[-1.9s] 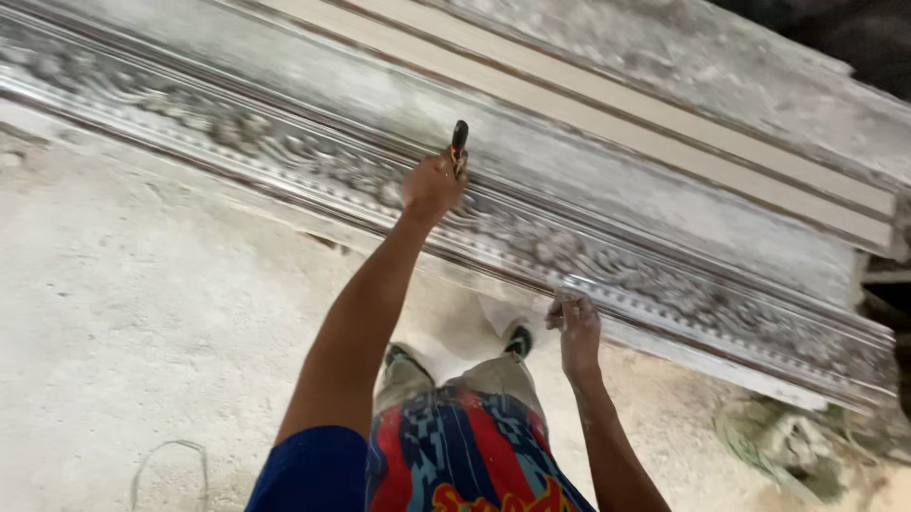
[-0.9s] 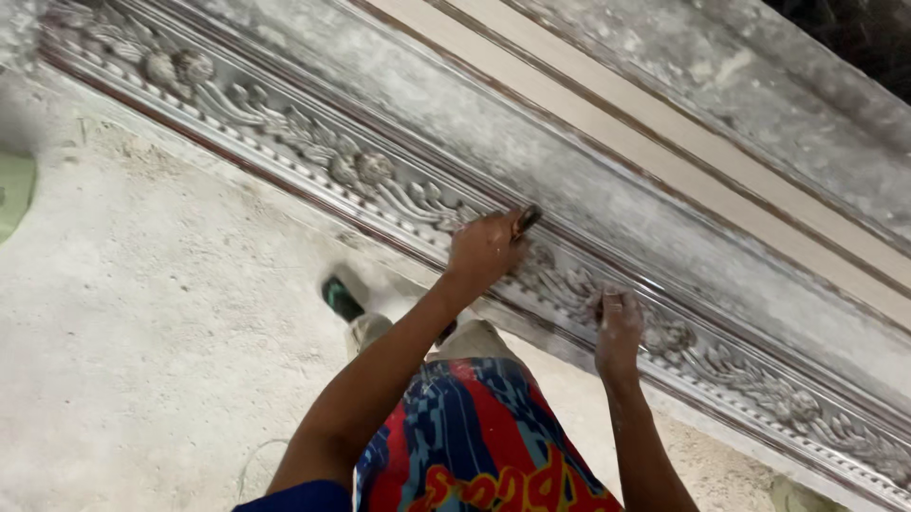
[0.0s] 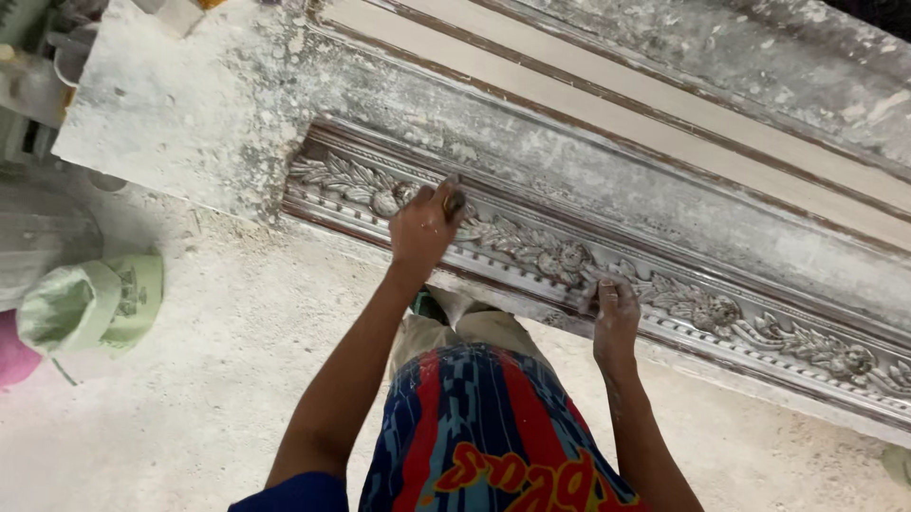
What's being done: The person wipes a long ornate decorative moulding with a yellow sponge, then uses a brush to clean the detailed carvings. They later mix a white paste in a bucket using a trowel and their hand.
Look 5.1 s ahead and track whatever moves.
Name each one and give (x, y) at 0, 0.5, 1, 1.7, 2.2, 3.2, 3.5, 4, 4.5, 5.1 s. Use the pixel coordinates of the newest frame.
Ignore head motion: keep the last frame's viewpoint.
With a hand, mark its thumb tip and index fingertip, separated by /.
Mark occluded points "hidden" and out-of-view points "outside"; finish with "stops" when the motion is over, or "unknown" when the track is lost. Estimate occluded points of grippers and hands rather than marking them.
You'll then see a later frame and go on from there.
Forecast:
wide paintbrush with yellow bristles: (451, 205) (352, 167) (250, 172) (334, 231) (258, 138) outside outside stops
left hand: (465, 210)/(456, 184) (361, 165)/(348, 175) (273, 172)/(263, 166) (344, 226)/(331, 223) (269, 146)/(255, 133) outside outside (351, 61)/(363, 27) (380, 60)/(389, 24) (107, 8)/(104, 14)
right hand: (605, 279)/(596, 282) (579, 267)/(567, 269) (552, 259)/(543, 262) (504, 225)/(494, 230) (449, 152)/(444, 155) (368, 132)/(366, 143) (359, 112)/(371, 78) (367, 54)/(389, 27) (383, 55)/(393, 44) (196, 107)/(183, 86)

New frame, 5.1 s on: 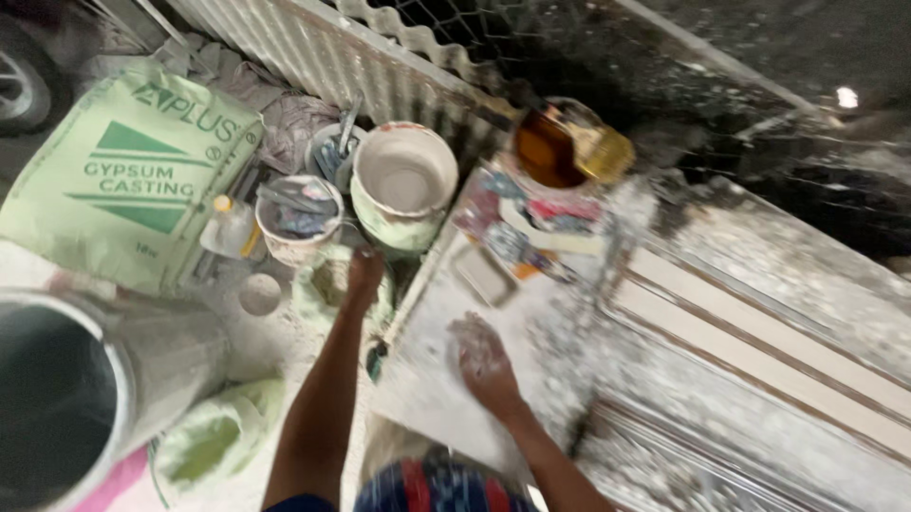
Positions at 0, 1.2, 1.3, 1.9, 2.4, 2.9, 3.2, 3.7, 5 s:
plaster-coated orange mixing bucket: (404, 174) (444, 341) (463, 348) (497, 370) (530, 433) (484, 369) (487, 368) (504, 365) (498, 378)
left hand: (386, 236)/(372, 231) (336, 386)/(341, 340) (336, 391)/(345, 345) (407, 363)/(439, 343) (422, 365)/(467, 361) (366, 317)/(420, 303) (401, 320)/(436, 302) (490, 405)/(456, 346) (453, 385)/(438, 338)
right hand: (467, 349)/(464, 333) (510, 338)/(499, 321) (514, 344)/(500, 328) (551, 376)/(530, 364) (572, 415)/(547, 399) (607, 374)/(585, 351) (586, 368)/(594, 350) (575, 350)/(560, 324) (595, 342)/(571, 327)

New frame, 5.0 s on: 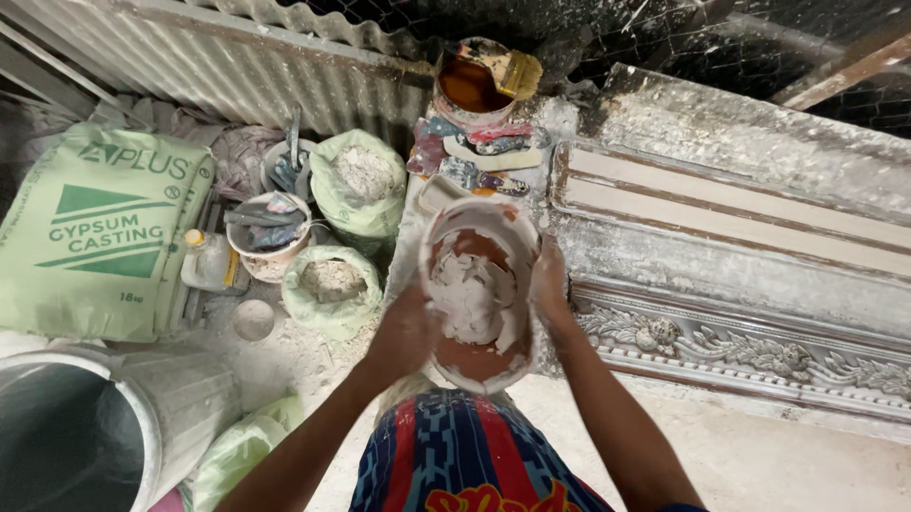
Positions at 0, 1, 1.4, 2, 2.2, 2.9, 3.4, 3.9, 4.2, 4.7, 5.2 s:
plaster-coated orange mixing bucket: (480, 294) (472, 305) (469, 309) (473, 314) (475, 306) (429, 286) (436, 296) (437, 296) (431, 295) (427, 289) (422, 288)
metal scraper with purple handle: (484, 179) (484, 179) (484, 179) (476, 147) (473, 135) (424, 305) hidden hidden hidden hidden hidden
left hand: (438, 299)/(415, 269) (415, 247)/(420, 230) (484, 180)/(486, 177) (514, 182)/(541, 160) (476, 144)/(472, 124) (422, 324)/(427, 305) (461, 310)/(453, 316) (443, 290)/(439, 293) (418, 304)/(419, 306) (416, 277)/(412, 279) (413, 268)/(418, 262)
right hand: (552, 237)/(531, 236) (530, 262)/(530, 248) (546, 299)/(538, 287) (560, 311)/(550, 297) (556, 294)/(544, 279) (460, 237)/(472, 213) (454, 251)/(456, 223) (467, 250)/(465, 221) (457, 251)/(458, 221) (442, 242)/(453, 213) (436, 234)/(445, 203)

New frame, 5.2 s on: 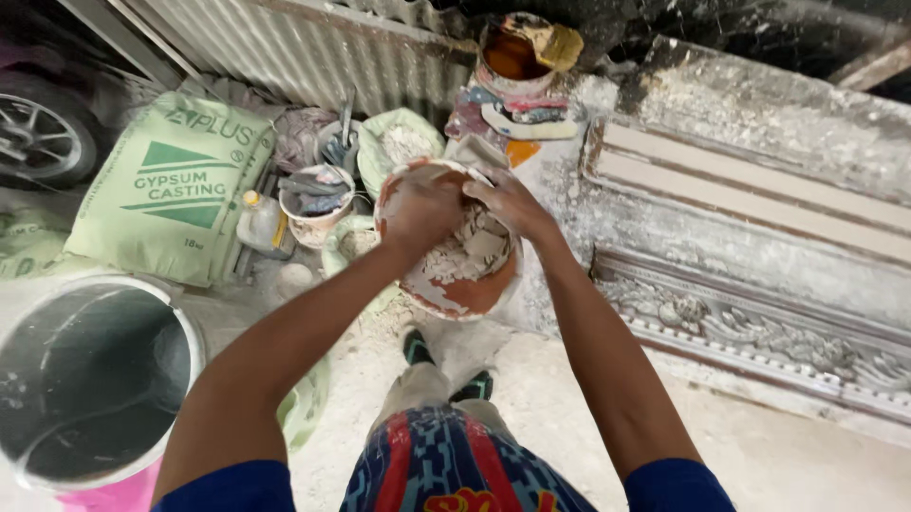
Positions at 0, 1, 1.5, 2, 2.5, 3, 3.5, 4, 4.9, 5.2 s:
plaster-coated orange mixing bucket: (448, 240) (444, 236) (440, 240) (456, 248) (451, 246) (447, 246) (448, 246) (445, 242) (491, 252) (508, 275)
metal scraper with purple handle: hidden (399, 196) (421, 175) (401, 234) (416, 288) (445, 321) (429, 308) (416, 193) (464, 249) (508, 308)
left hand: (442, 223)/(448, 219) (375, 209)/(381, 204) (365, 193)/(372, 188) (375, 233)/(376, 230) (398, 305)/(409, 294) (393, 338)/(401, 332) (399, 314)/(403, 308) (379, 209)/(392, 185) (432, 275)/(447, 265) (483, 331)/(490, 320)
right hand: (466, 185)/(478, 163) (439, 177)/(455, 162) (439, 187)/(456, 173) (480, 198)/(499, 182) (482, 199)/(496, 186) (478, 209)/(495, 187) (475, 201)/(487, 188) (462, 193)/(480, 181) (543, 234)/(556, 211) (562, 245)/(592, 237)

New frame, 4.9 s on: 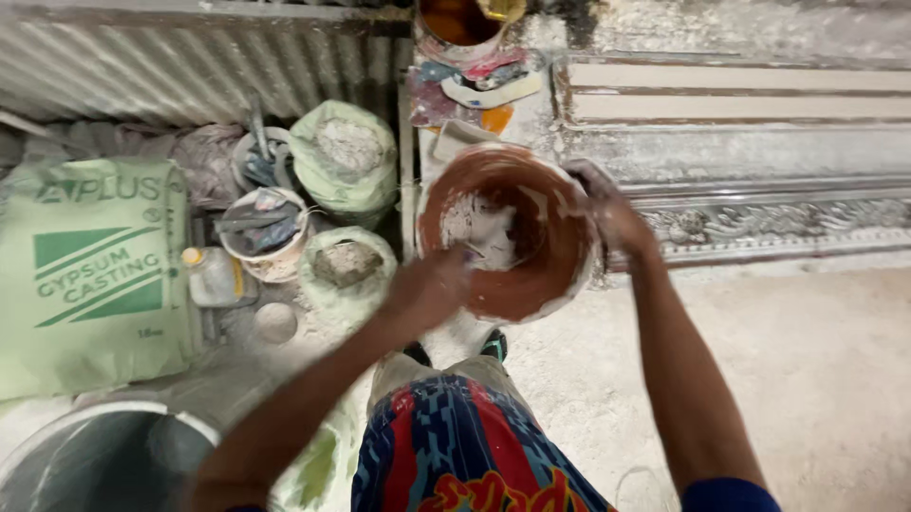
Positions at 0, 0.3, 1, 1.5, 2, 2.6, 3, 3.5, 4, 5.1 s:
plaster-coated orange mixing bucket: (507, 233) (524, 248) (518, 254) (519, 253) (521, 245) (518, 241) (506, 246) (494, 222) stops
metal scraper with purple handle: (487, 242) (547, 283) (534, 257) (532, 259) (529, 244) (568, 274) (542, 284) (531, 294) (448, 291) (530, 202)
left hand: (461, 278)/(469, 262) (529, 312)/(528, 299) (550, 230)/(554, 247) (534, 220)/(536, 236) (548, 233)/(550, 239) (578, 269)/(572, 273) (548, 297)/(542, 287) (500, 332)/(497, 323) (467, 342)/(462, 324) (470, 181)/(498, 176)
right hand: (559, 201)/(554, 171) (575, 204)/(589, 184) (580, 215)/(566, 201) (575, 199)/(560, 180) (577, 183)/(560, 168) (586, 183)/(563, 173) (564, 192)/(549, 172) (563, 169)/(544, 158) (571, 164)/(552, 151) (571, 160)/(540, 155)

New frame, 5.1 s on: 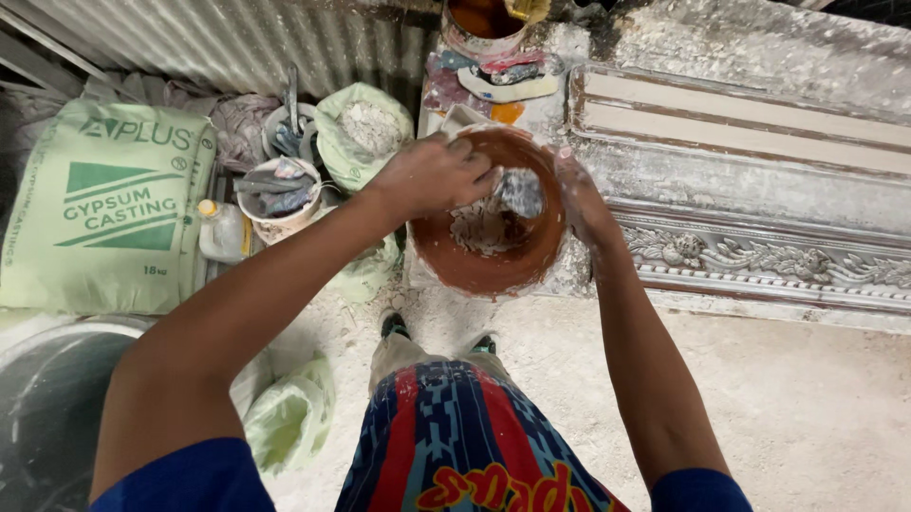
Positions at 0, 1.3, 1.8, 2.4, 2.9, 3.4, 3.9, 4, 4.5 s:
plaster-coated orange mixing bucket: (487, 210) (580, 253) (579, 254) (566, 251) (483, 230) stops
metal scraper with purple handle: (512, 189) (395, 237) (439, 216) (369, 239) (494, 231) hidden hidden hidden hidden
left hand: (457, 158)/(485, 159) (386, 227)/(380, 224) (417, 223)/(415, 204) (374, 239)/(372, 227) (460, 228)/(469, 216) (502, 248)/(488, 247) (491, 262)/(481, 253) (479, 252)/(474, 249) (477, 220)/(475, 223)
right hand: (562, 157)/(536, 151) (620, 272)/(629, 248) (620, 273)/(629, 249) (615, 272)/(617, 250) (530, 199)/(523, 181) (513, 190)/(514, 163) (513, 183)/(524, 154) (513, 187)/(521, 159) (507, 179)/(508, 152)

